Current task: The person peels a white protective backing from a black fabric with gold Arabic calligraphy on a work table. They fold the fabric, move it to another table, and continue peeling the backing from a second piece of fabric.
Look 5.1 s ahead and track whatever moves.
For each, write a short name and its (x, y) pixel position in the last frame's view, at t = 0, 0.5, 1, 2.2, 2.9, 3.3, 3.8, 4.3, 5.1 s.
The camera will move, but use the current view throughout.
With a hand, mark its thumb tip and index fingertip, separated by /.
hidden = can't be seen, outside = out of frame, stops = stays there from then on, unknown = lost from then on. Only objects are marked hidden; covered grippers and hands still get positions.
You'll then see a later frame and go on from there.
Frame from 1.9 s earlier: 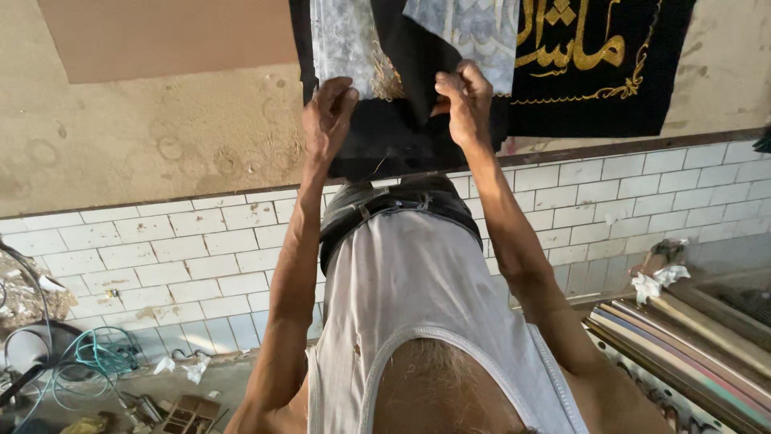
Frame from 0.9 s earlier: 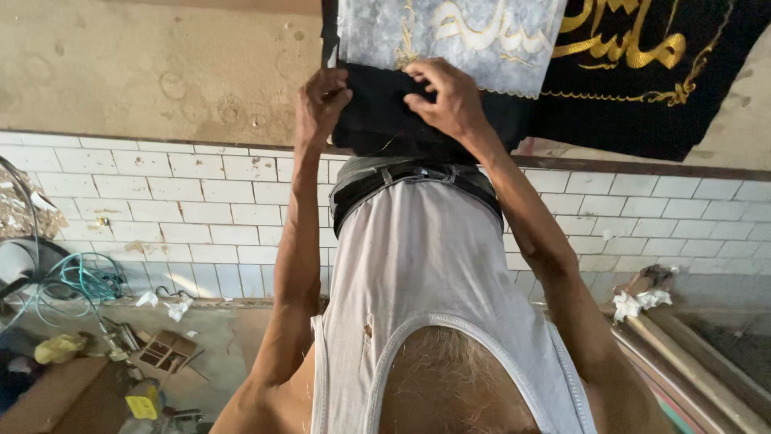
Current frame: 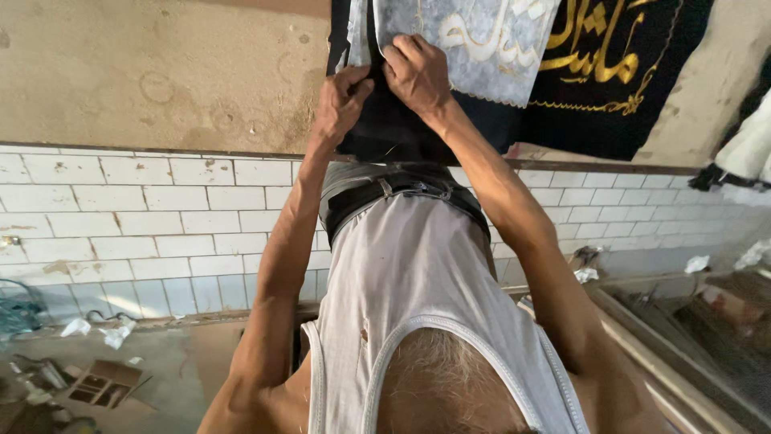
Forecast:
white backing sheet: (395, 30) (396, 1) outside outside outside outside outside outside outside
left hand: (371, 81)/(369, 67) (383, 73)/(363, 29) (413, 92)/(363, 28) outside outside outside outside outside outside
right hand: (388, 58)/(392, 53) (385, 48)/(392, 32) outside outside outside outside outside outside outside

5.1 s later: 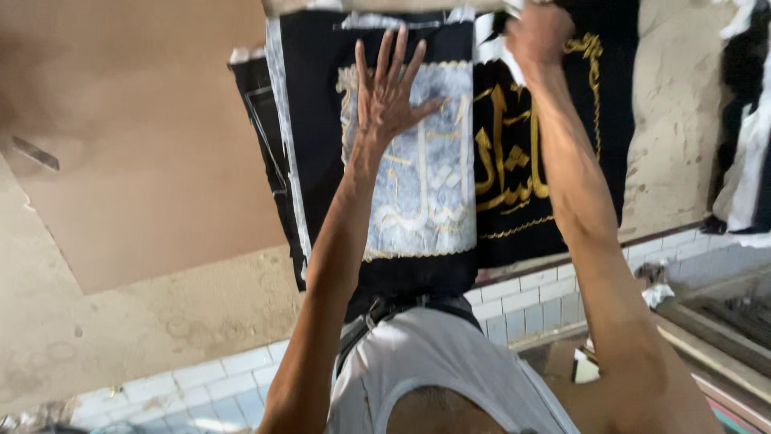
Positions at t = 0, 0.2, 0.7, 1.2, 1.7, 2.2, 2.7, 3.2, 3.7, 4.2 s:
white backing sheet: (506, 42) (586, 105) (717, 255) hidden hidden hidden hidden hidden hidden hidden
left hand: (447, 100)/(424, 40) (444, 101)/(421, 42) (401, 90)/(361, 31) (395, 86)/(330, 11) (402, 86)/(332, 14) (400, 89)/(330, 15) (397, 87)/(346, 16) (461, 99)/(435, 37) (463, 98)/(431, 31) (471, 108)/(429, 45)
right hand: (517, 8)/(522, 12) (607, 88)/(608, 92) (605, 216)/(625, 212) (379, 28)/(374, 5) (355, 24)/(345, 13) (379, 16)/(392, 24) (568, 63)/(576, 44) (444, 16)/(449, 17) (492, 10)/(488, 25) (468, 47)/(472, 25)

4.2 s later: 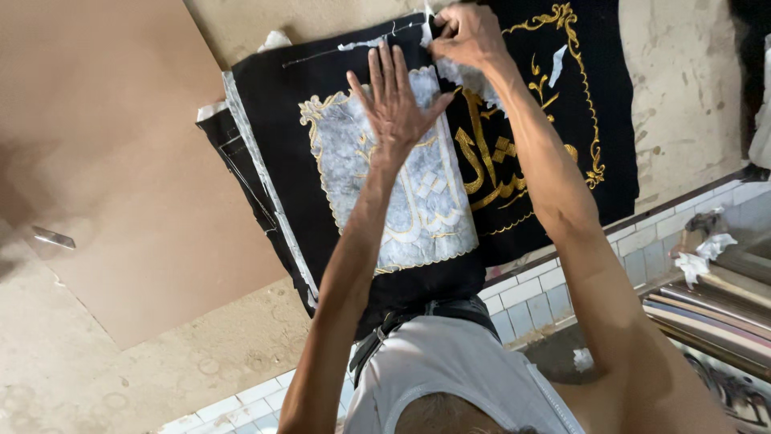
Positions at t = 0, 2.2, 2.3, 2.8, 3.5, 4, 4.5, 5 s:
black fabric with gold calligraphy: (367, 169) (367, 169) (367, 169) (367, 169) (397, 263) (440, 223) (533, 154) (478, 254)
black fabric with gold calligraphy: hidden hidden hidden hidden hidden (375, 210) (375, 210) (388, 179)
white backing sheet: hidden hidden hidden hidden hidden (305, 333) (305, 333) (312, 289)
torn white backing strip: (472, 82) (621, 101) (661, 169) hidden hidden hidden hidden hidden
left hand: (449, 98)/(392, 44) (431, 96)/(418, 87) (393, 122)/(384, 104) (361, 295)/(317, 267) (353, 278)/(336, 271) (349, 279)/(331, 275) (318, 296)/(314, 298) (351, 282)/(345, 284)
right hand: (434, 36)/(433, 13) (709, 30)/(714, 13) (695, 108)/(695, 92) (456, 238)/(457, 221) (373, 272)/(369, 267) (477, 198)/(475, 195) (678, 191)/(698, 186) (321, 251)/(320, 234)

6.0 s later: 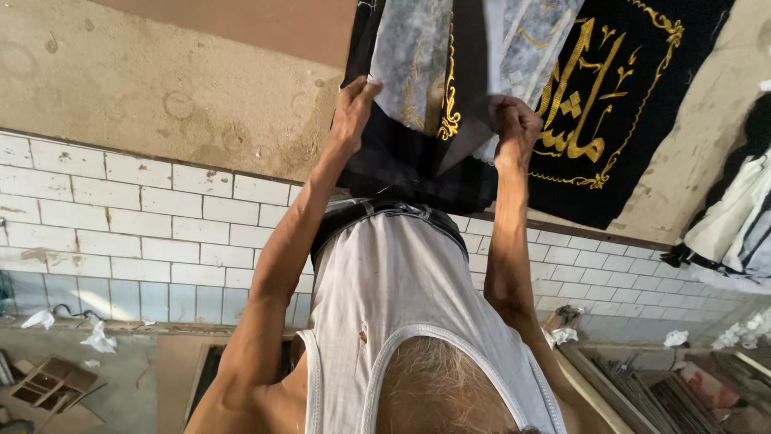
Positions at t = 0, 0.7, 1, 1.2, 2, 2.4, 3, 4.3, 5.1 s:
black fabric with gold calligraphy: (506, 78) (521, 74) (556, 70) (521, 68) (536, 62) (559, 43) (561, 40) (449, 86) (449, 86)
white backing sheet: (506, 60) hidden hidden hidden hidden hidden hidden (400, 71) (387, 78)
left hand: (383, 79)/(367, 70) (435, 117)/(427, 94) (393, 77)/(365, 35) (402, 49)/outside (429, 80)/(432, 63) (413, 66)/(402, 47) (433, 100)/(426, 88) (375, 70)/(369, 52) (351, 122)/(342, 80)
right hand: (504, 105)/(492, 100) (502, 87)/(512, 73) (542, 102)/(585, 61) (501, 83)/(542, 37) (473, 71)/(479, 70) (491, 76)/(504, 60) (489, 78)/(502, 63) (432, 67)/(431, 47) (383, 104)/(382, 95)

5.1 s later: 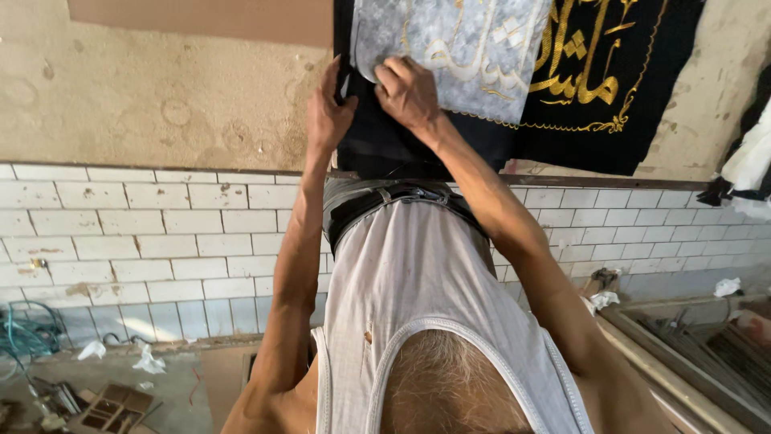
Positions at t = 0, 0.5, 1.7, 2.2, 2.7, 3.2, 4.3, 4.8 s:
white backing sheet: (379, 48) (373, 51) outside outside outside outside outside outside
left hand: (350, 99)/(336, 59) (391, 107)/(372, 84) (404, 24)/outside outside outside outside outside outside
right hand: (379, 75)/(377, 66) (380, 74)/(382, 67) outside outside outside outside outside outside

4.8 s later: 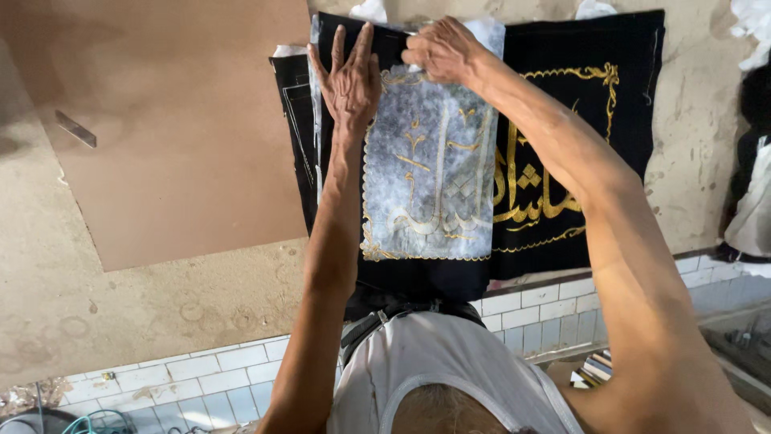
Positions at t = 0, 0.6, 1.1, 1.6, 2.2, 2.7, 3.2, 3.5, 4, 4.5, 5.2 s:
black fabric with gold calligraphy: (416, 157) (416, 157) (416, 157) (416, 157) (416, 157) (416, 157) (416, 157) (416, 157) (416, 157) (418, 244) (413, 226)
white backing sheet: (440, 51) (595, 104) (521, 92) (616, 80) hidden hidden hidden hidden hidden hidden hidden
left hand: (373, 49)/(367, 15) (378, 54)/(367, 23) (392, 75)/(377, 42) (390, 85)/(378, 49) (402, 69)/(394, 55) (386, 74)/(390, 68) (383, 85)/(387, 63) (377, 164)/(367, 133) (343, 284)/(330, 258) (346, 266)/(332, 243) (334, 254)/(316, 232)
right hand: (417, 47)/(424, 58) (566, 91)/(589, 86) (504, 40)/(520, 15) (632, 42)/(660, 46) (590, 222)/(608, 212) (384, 90)/(390, 44) (462, 86)/(464, 80) (601, 260)/(593, 255) (460, 268)/(469, 259) (376, 271)/(379, 262) (373, 248)/(370, 243)

